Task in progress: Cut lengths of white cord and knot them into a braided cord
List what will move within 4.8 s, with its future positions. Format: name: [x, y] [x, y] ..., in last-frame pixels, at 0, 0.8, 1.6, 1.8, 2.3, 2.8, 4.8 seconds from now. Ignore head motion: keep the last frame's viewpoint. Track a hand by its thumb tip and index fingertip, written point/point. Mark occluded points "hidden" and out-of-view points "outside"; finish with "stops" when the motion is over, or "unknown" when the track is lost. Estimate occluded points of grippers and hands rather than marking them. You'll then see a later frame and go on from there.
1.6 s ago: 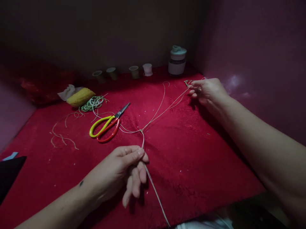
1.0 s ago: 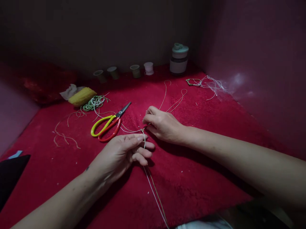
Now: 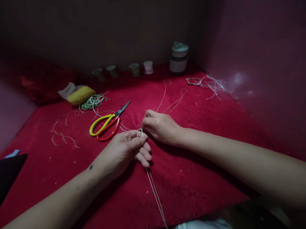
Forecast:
left hand: [149, 139]/[150, 146] [148, 137]/[149, 147] [148, 139]/[147, 149] [147, 140]/[147, 150] [148, 143]/[146, 151] [149, 141]/[146, 152] [113, 137]/[115, 138]
right hand: [145, 127]/[144, 129] [148, 130]/[147, 133] [149, 130]/[146, 132] [149, 131]/[146, 134] [148, 132]/[147, 135] [145, 128]/[144, 131] [152, 128]/[150, 128]

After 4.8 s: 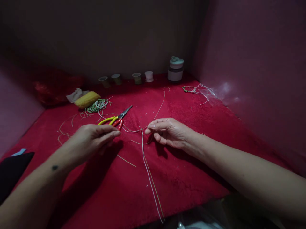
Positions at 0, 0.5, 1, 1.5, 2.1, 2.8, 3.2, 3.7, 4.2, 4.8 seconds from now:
left hand: [118, 135]/[119, 136] [134, 137]/[136, 135] [141, 137]/[139, 139] [140, 143]/[140, 144] [145, 147]/[148, 157] [144, 148]/[145, 158] [139, 138]/[141, 137] [146, 140]/[147, 144] [149, 140]/[146, 146] [148, 139]/[145, 146]
right hand: [152, 127]/[150, 127] [153, 134]/[142, 130] [146, 137]/[141, 136] [147, 127]/[148, 129] [155, 116]/[157, 119] [191, 92]/[191, 94] [159, 118]/[156, 116] [148, 129]/[147, 131] [147, 125]/[146, 126] [146, 132]/[147, 133]

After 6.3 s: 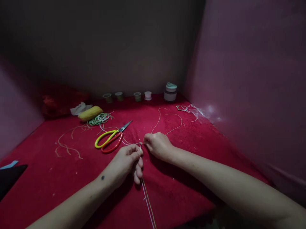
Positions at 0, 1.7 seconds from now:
cup with mint green lid: [171, 92] [163, 87]
left hand: [146, 151]/[143, 158] [132, 150]/[139, 146]
right hand: [147, 142]/[145, 143] [160, 93]/[164, 87]

